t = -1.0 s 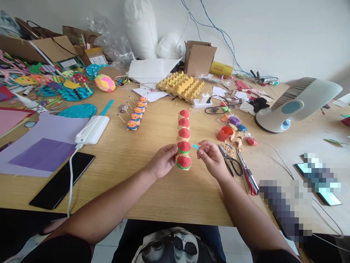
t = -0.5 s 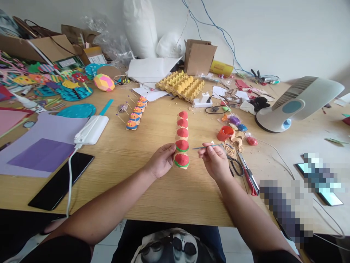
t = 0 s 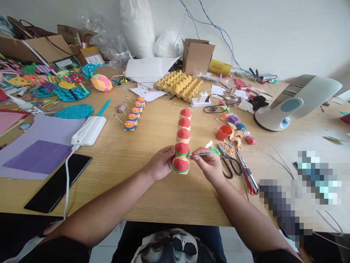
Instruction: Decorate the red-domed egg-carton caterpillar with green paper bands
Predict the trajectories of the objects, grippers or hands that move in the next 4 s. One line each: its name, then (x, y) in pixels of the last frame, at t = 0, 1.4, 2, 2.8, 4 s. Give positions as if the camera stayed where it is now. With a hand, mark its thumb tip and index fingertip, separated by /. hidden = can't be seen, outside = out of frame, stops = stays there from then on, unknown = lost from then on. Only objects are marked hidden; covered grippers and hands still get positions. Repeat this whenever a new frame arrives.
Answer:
blue plastic sculpting tool: (201, 154) (205, 162) (205, 158) (202, 159) (201, 161)
left hand: (176, 148)/(182, 151) (178, 151)/(181, 155) (178, 150)/(184, 155) (179, 151)/(180, 157) (181, 154)/(181, 160)
right hand: (193, 156)/(192, 155) (191, 158)/(192, 159) (192, 157)/(193, 158) (190, 159)/(192, 161) (190, 160)/(194, 164)

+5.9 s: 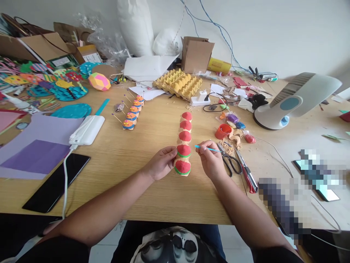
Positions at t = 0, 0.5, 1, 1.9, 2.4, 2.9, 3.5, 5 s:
blue plastic sculpting tool: (207, 148) (202, 155) (201, 155) (198, 156) (194, 156) (195, 151) (195, 143) (191, 152)
small bag of green clay: (215, 151) (215, 151) (215, 151) (215, 151) (215, 151) (205, 154) (194, 159) (183, 163)
left hand: (178, 149)/(181, 153) (178, 149)/(181, 153) (179, 151)/(183, 152) (180, 152)/(181, 151) (174, 155)/(173, 155) (169, 146)/(169, 144) (185, 160)/(186, 155) (183, 157)/(182, 157)
right hand: (201, 146)/(203, 150) (192, 152)/(188, 155) (191, 154)/(189, 156) (187, 153)/(186, 156) (187, 157)/(188, 158) (203, 145)/(209, 135) (187, 155)/(186, 141) (184, 162)/(182, 150)

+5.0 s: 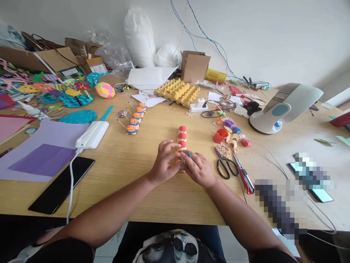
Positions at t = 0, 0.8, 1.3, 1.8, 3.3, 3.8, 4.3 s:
blue plastic sculpting tool: (190, 155) (192, 151) (193, 152) (193, 152) (198, 160) (194, 155) (195, 159)
small bag of green clay: (183, 162) (187, 162) (187, 162) (187, 162) (190, 160) (187, 154) (188, 154)
right hand: (184, 165)/(182, 153) (181, 168)/(183, 149) (181, 170)/(183, 149) (181, 169)/(183, 150) (186, 165)/(191, 165) (185, 164)/(189, 166) (184, 164)/(187, 163)

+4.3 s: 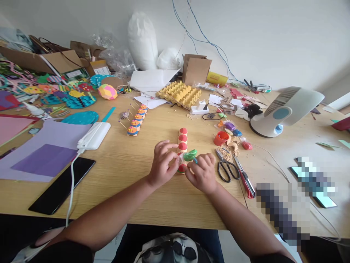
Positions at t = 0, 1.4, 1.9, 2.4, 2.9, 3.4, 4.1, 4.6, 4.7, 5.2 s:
blue plastic sculpting tool: (195, 161) (198, 157) (193, 157) (194, 156) (206, 149) (202, 150) (201, 153) (213, 142) (212, 142) (202, 154)
small bag of green clay: (189, 156) (190, 167) (189, 170) (188, 166) (192, 155) (190, 163) (189, 166) (201, 156) (202, 156) (210, 155)
small piece of green clay: hidden hidden hidden hidden (177, 147) (179, 151) (178, 156) (180, 149) (179, 150) (186, 157)
left hand: (178, 158)/(178, 159) (185, 165)/(187, 162) (186, 169)/(186, 166) (183, 164)/(184, 163) (182, 161)/(176, 145) (184, 162)/(180, 151) (184, 164)/(179, 157) (180, 157)/(179, 148) (178, 154)/(179, 149) (167, 152)/(186, 155)
right hand: (185, 166)/(188, 165) (184, 178)/(186, 150) (184, 182)/(182, 153) (183, 176)/(181, 154) (192, 159)/(190, 149) (186, 164)/(186, 157) (189, 163)/(187, 165) (201, 149)/(199, 152) (203, 148)/(202, 151) (187, 162)/(186, 153)

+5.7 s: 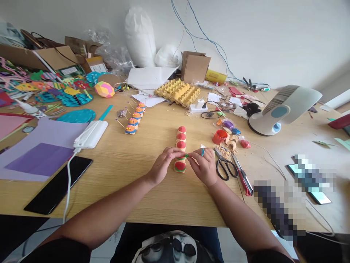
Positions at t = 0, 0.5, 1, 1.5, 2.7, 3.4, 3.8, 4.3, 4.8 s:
blue plastic sculpting tool: (202, 153) (195, 149) (194, 150) (199, 148) (196, 152) (191, 153) (191, 153) (192, 152) (195, 151)
small piece of green clay: (186, 155) (184, 160) hidden hidden (184, 162) stops
left hand: (171, 153)/(186, 153) (183, 161)/(184, 160) (178, 158)/(183, 151) (178, 157)/(183, 152) (185, 165)/(187, 160) (181, 162)/(180, 165) (181, 162)/(178, 169) (185, 165)/(182, 162) (183, 163)/(182, 162)
right hand: (189, 158)/(186, 155) (183, 164)/(181, 157) (192, 156)/(191, 167) (193, 151)/(189, 159) (185, 162)/(186, 168) (184, 165)/(184, 171) (181, 167)/(182, 170) (185, 160)/(183, 168) (184, 163)/(184, 166)

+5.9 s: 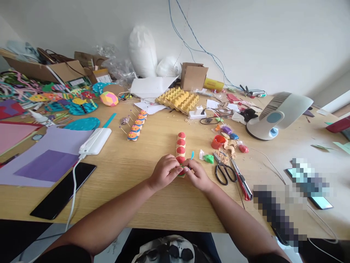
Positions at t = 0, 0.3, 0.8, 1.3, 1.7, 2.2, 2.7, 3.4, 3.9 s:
left hand: (182, 168)/(178, 172) (181, 167)/(180, 168) (179, 163)/(181, 163) (184, 164)/(184, 164) (184, 164)/(187, 162) (182, 165)/(184, 163) (183, 167)/(183, 165) (183, 166)/(186, 161) (181, 165)/(181, 166)
right hand: (183, 168)/(183, 172) (183, 166)/(182, 170) (183, 162)/(182, 167) (186, 161)/(186, 166) (188, 162)/(187, 167) (185, 164)/(183, 165) (186, 164)/(185, 171) (185, 164)/(182, 164) (189, 161)/(186, 171)

